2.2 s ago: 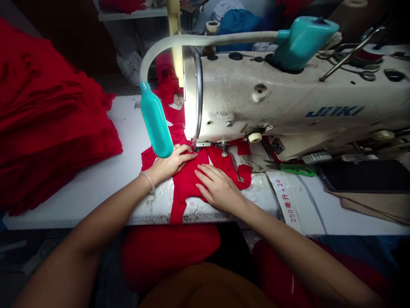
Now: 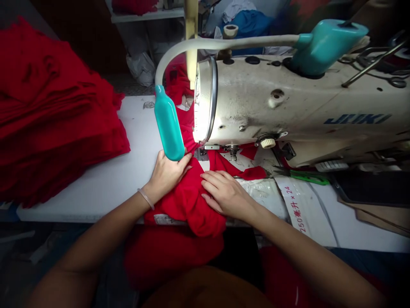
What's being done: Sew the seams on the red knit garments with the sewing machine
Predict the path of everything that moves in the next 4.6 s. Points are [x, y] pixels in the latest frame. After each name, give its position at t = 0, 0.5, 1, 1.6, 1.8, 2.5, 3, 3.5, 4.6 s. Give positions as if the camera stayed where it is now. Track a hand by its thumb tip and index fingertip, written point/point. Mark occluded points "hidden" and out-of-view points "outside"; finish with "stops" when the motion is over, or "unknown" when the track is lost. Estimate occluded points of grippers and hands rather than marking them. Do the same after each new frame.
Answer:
red knit garment being sewn: [192, 192] [200, 179] stops
left hand: [190, 166]/[189, 156] [208, 163]/[203, 144] [205, 173]/[198, 151] [206, 175]/[197, 150] [205, 176]/[197, 150] [205, 171]/[197, 147] [203, 180]/[198, 148] [203, 179]/[198, 147] [203, 173]/[196, 149]
right hand: [204, 193]/[201, 186] [214, 173]/[215, 170] [210, 172]/[206, 155] [211, 175]/[205, 156] [211, 175]/[207, 156] [210, 170]/[207, 152] [211, 175]/[208, 154] [211, 175]/[208, 154] [209, 170]/[208, 151]

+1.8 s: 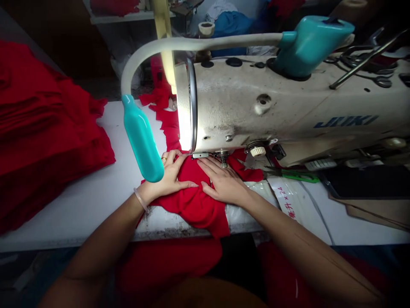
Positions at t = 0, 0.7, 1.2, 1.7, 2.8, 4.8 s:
red knit garment being sewn: [192, 193] [192, 190] [193, 192] [194, 192] [192, 189] [170, 191]
right hand: [203, 182]/[198, 161] [202, 177]/[198, 157] [204, 181]/[199, 160] [203, 181]/[199, 159] [201, 176]/[199, 156] [224, 196]/[220, 179]

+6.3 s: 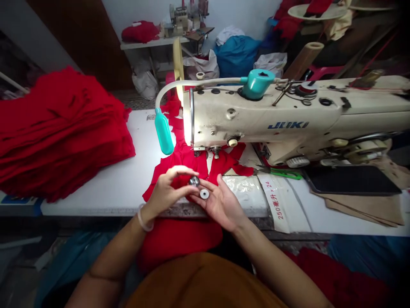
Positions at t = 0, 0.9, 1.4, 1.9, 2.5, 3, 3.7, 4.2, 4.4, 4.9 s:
green thread snips: [283, 174] [283, 174] [283, 174] [283, 174] [283, 174] [283, 174] [254, 175] [231, 175] [229, 177] [223, 185]
metal bobbin case: [194, 181] [177, 169] stops
empty silver bobbin: [204, 194] [208, 189] [253, 169] hidden hidden hidden [311, 85] stops
bobbin wound with red thread: [308, 88] [308, 88] [326, 85] outside hidden hidden hidden hidden hidden hidden
left hand: [198, 187]/[195, 174] [209, 193]/[213, 183] [252, 180]/[280, 159] unknown
right hand: [214, 175]/[193, 179] [224, 172]/[205, 174] [297, 83]/[300, 88] outside [331, 85]/[335, 90] [378, 3]/[355, 45] [333, 68]/[329, 78] [319, 75]/[324, 82] [314, 74]/[325, 81] [314, 71]/[318, 80]

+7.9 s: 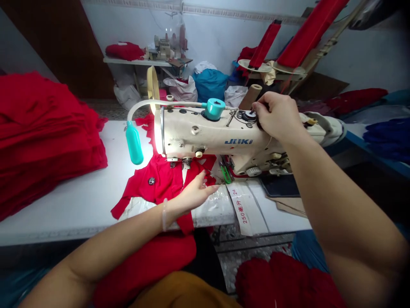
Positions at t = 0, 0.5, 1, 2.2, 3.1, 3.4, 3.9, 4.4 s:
metal bobbin case: [152, 181] [152, 181] hidden [162, 196] [164, 197] [165, 202] stops
left hand: [221, 186]/[210, 170] [162, 207]/[165, 192] [150, 182]/[159, 178] [164, 186]/[172, 188] [166, 199]/[167, 198] [167, 204]/[167, 203] [166, 207]/[166, 207] [163, 205]/[165, 202]

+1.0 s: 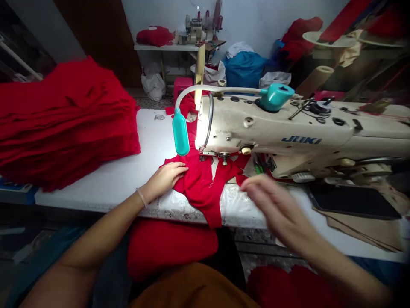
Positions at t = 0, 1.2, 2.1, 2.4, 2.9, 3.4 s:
metal bobbin case: hidden [195, 188] [200, 190] [201, 195] [198, 197] [197, 195]
left hand: [181, 172]/[189, 169] [199, 179]/[205, 181] [203, 193]/[202, 191] [204, 198]/[202, 196] [203, 201]/[200, 200] [200, 198]/[200, 195]

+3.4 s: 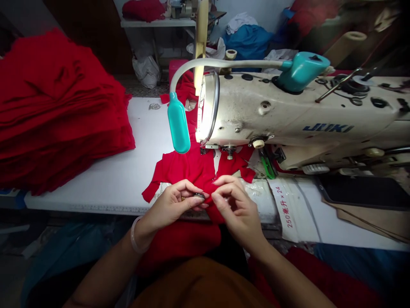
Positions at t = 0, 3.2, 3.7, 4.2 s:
right hand: [212, 198]/[211, 203] [199, 202]/[197, 191] stops

